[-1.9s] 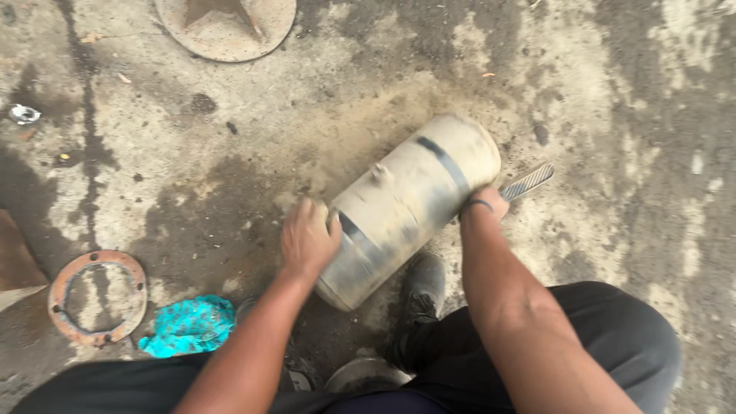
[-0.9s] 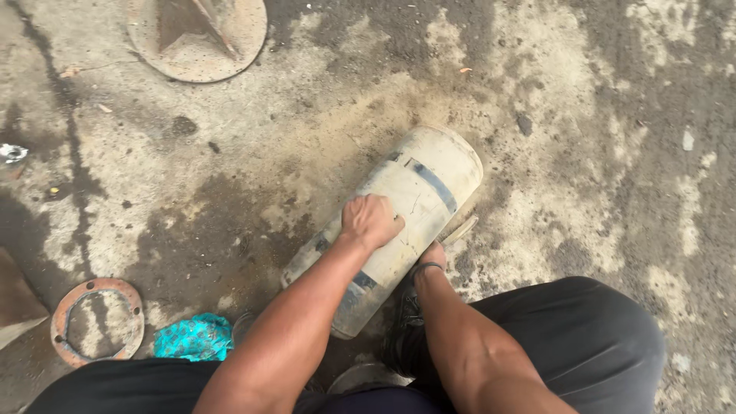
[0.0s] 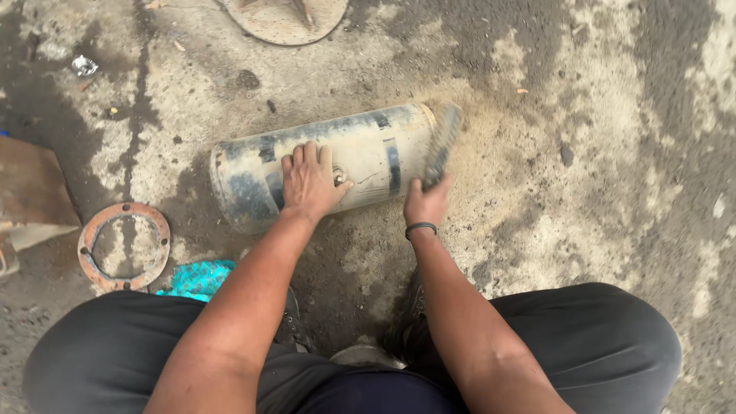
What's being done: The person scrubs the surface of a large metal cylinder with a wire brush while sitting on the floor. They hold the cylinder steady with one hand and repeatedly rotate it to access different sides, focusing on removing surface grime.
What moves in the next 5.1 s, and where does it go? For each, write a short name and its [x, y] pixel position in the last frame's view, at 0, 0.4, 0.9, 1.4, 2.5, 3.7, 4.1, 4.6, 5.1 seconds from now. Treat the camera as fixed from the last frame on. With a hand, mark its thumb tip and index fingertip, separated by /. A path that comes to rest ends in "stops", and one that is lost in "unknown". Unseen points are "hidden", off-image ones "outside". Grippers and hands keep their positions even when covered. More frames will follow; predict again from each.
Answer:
wire brush: [440, 149] [368, 142] [379, 152] [372, 209] [372, 180] [404, 135] [380, 141] [387, 133] [416, 127]
left hand: [350, 186]/[322, 155] [348, 187]/[327, 127] [343, 194]/[324, 121] [346, 191]/[322, 115] [342, 194]/[319, 118] [343, 201]/[316, 129] [345, 204]/[313, 129] [343, 206]/[306, 135] [344, 203]/[306, 134]
right hand: [417, 179]/[439, 171] [370, 178]/[381, 142] [373, 187]/[385, 160] [368, 229]/[383, 197] [369, 208]/[384, 175] [411, 169]/[417, 133] [391, 169]/[400, 158] [391, 154]/[402, 174] [423, 151]/[426, 158]

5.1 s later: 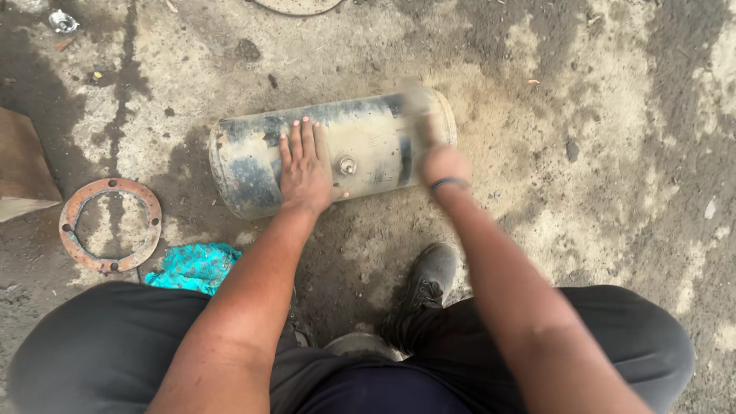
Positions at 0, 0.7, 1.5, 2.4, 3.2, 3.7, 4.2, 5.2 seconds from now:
wire brush: [422, 117] [404, 126] [448, 113] [454, 113] [388, 129] [412, 121] [403, 127] [362, 136]
left hand: [348, 194]/[312, 121] [348, 197]/[312, 124] [349, 197]/[314, 123] [350, 197]/[314, 123] [348, 199]/[313, 125] [347, 198]/[311, 126] [346, 200]/[312, 127] [343, 161]/[336, 163]
right hand: [429, 143]/[431, 150] [406, 160]/[414, 123] [446, 147]/[457, 112] [452, 145]/[458, 114] [400, 161]/[407, 139] [413, 140]/[421, 159] [414, 171]/[415, 124] [387, 160]/[383, 136]

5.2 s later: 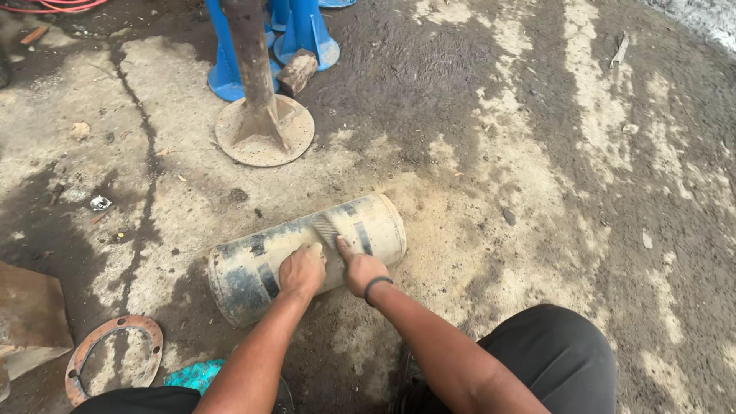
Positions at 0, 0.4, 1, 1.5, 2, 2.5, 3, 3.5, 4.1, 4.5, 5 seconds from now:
wire brush: [333, 238] [355, 229] [357, 230] [361, 232] [376, 227] [392, 212] [400, 206] [401, 205] [348, 225] [373, 218] [351, 226]
left hand: [321, 260]/[316, 263] [323, 257]/[323, 254] [326, 257]/[312, 244] [329, 258]/[296, 238] [330, 254]/[296, 233] stops
right hand: [354, 253]/[351, 236] [367, 257]/[354, 234] [363, 244]/[370, 248] [372, 255]/[363, 232] [390, 248]/[384, 216] [401, 244]/[400, 213] [404, 233]/[410, 218] [406, 234]/[409, 210] [366, 249]/[360, 222] [383, 239]/[389, 240] [364, 250]/[374, 257]

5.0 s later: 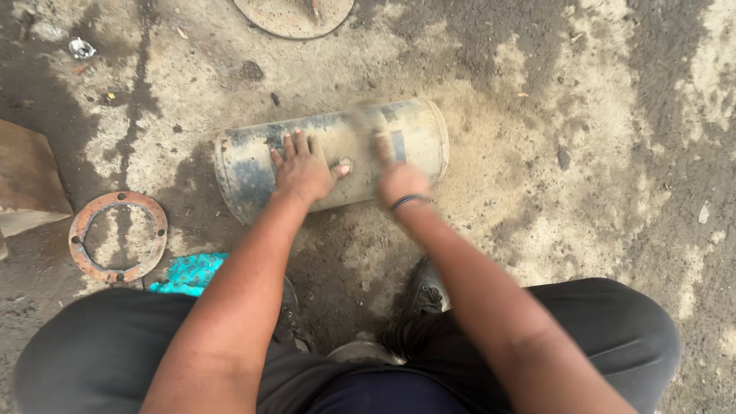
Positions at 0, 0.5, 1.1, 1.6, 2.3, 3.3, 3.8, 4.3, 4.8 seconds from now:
wire brush: [375, 135] [362, 141] [371, 137] [401, 134] [396, 132] [360, 142] [350, 143] [355, 136] [377, 136]
right hand: [389, 166]/[399, 174] [382, 170]/[387, 156] [389, 167]/[392, 176] [411, 168]/[416, 159] [401, 177]/[403, 137] [387, 182]/[382, 143] [372, 175]/[377, 173] [380, 173]/[373, 139] [389, 172]/[390, 137]

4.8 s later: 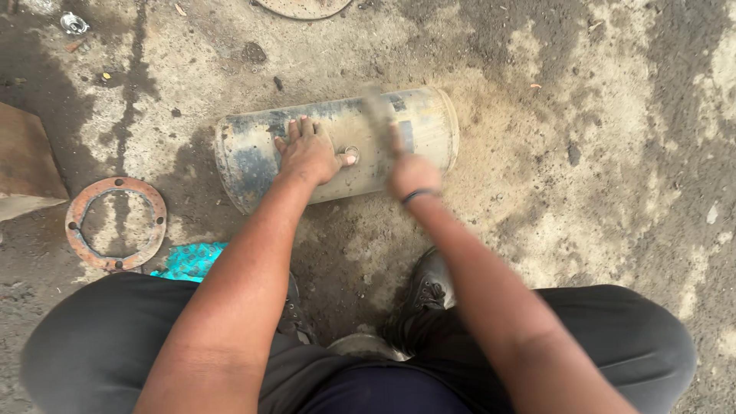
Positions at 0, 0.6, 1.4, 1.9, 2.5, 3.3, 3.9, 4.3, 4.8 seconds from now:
wire brush: [388, 124] [449, 103] [387, 129] [410, 120] [447, 108] [420, 120] [454, 107] [449, 109] [455, 106]
right hand: [399, 163]/[401, 126] [449, 146]/[455, 123] [400, 162]/[401, 143] [413, 146]/[421, 153] [450, 144]/[457, 111] [418, 143]/[430, 152] [445, 129]/[454, 126] [448, 124]/[456, 154] [452, 123]/[455, 146]

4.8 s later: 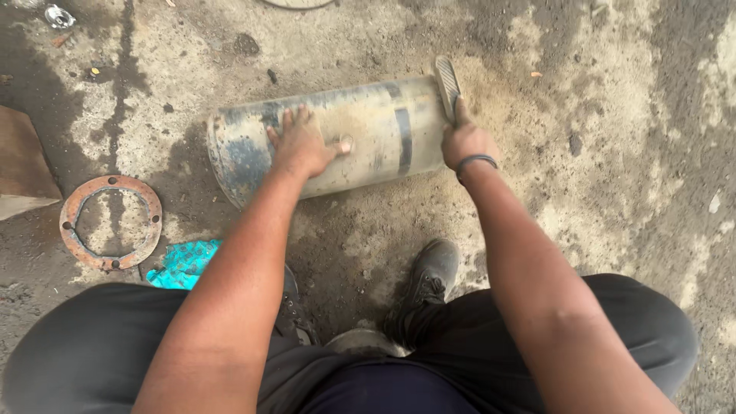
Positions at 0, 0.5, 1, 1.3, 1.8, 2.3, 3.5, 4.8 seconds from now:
wire brush: [452, 94] [449, 98] [452, 96] [407, 119] [425, 114] [381, 120] [381, 77] [374, 84]
left hand: [352, 148]/[311, 112] [350, 149]/[309, 111] [351, 146]/[310, 109] [347, 143]/[306, 108] [347, 143]/[306, 105] [348, 144]/[315, 105] [364, 159]/[355, 124] [359, 153]/[351, 127]
right hand: [449, 112]/[452, 136] [448, 121]/[456, 97] [450, 126]/[457, 99] [407, 150]/[418, 120] [423, 144]/[430, 128] [383, 158]/[391, 123] [385, 113]/[394, 72] [371, 126]/[385, 91]

